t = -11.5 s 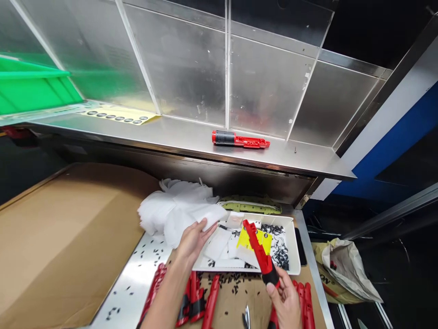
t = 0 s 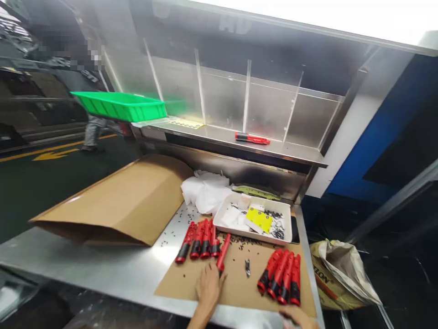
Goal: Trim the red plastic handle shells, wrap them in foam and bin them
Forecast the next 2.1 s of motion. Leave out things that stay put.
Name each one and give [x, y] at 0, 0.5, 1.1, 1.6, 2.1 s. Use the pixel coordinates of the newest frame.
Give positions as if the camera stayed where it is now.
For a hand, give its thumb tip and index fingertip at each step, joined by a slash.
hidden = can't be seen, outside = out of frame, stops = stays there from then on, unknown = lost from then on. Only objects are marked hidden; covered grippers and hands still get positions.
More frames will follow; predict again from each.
red and black handle shell: [222, 256] [221, 246] [219, 232] [234, 239] [243, 247]
small white wiping pad: [254, 226] [254, 226] [254, 229] [247, 237] [251, 253]

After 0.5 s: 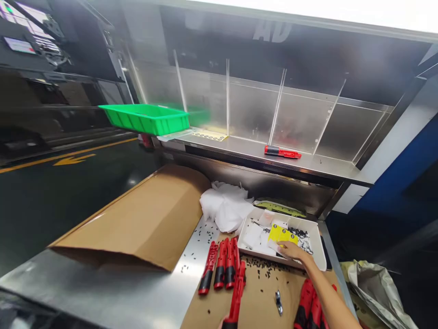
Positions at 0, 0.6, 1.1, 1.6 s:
red and black handle shell: [255, 275] [260, 263] [280, 274] [291, 285]
small white wiping pad: [274, 245] [278, 247] [283, 264] [293, 288]
right hand: [276, 248]/[276, 242] [280, 252]/[280, 246] [295, 264]/[288, 242] [311, 285]/[298, 262]

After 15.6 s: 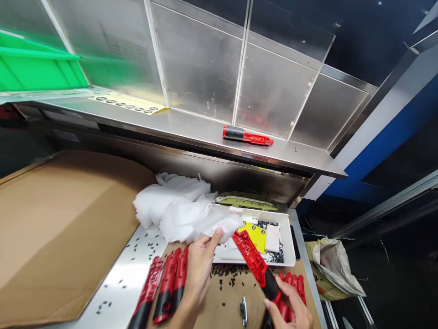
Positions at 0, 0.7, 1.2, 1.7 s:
red and black handle shell: hidden [270, 293] [260, 305] outside
white foam sleeve: [216, 224] [246, 255] [246, 291] outside
left hand: [227, 230]/[224, 233] [251, 270]/[245, 251] outside/[258, 303] outside

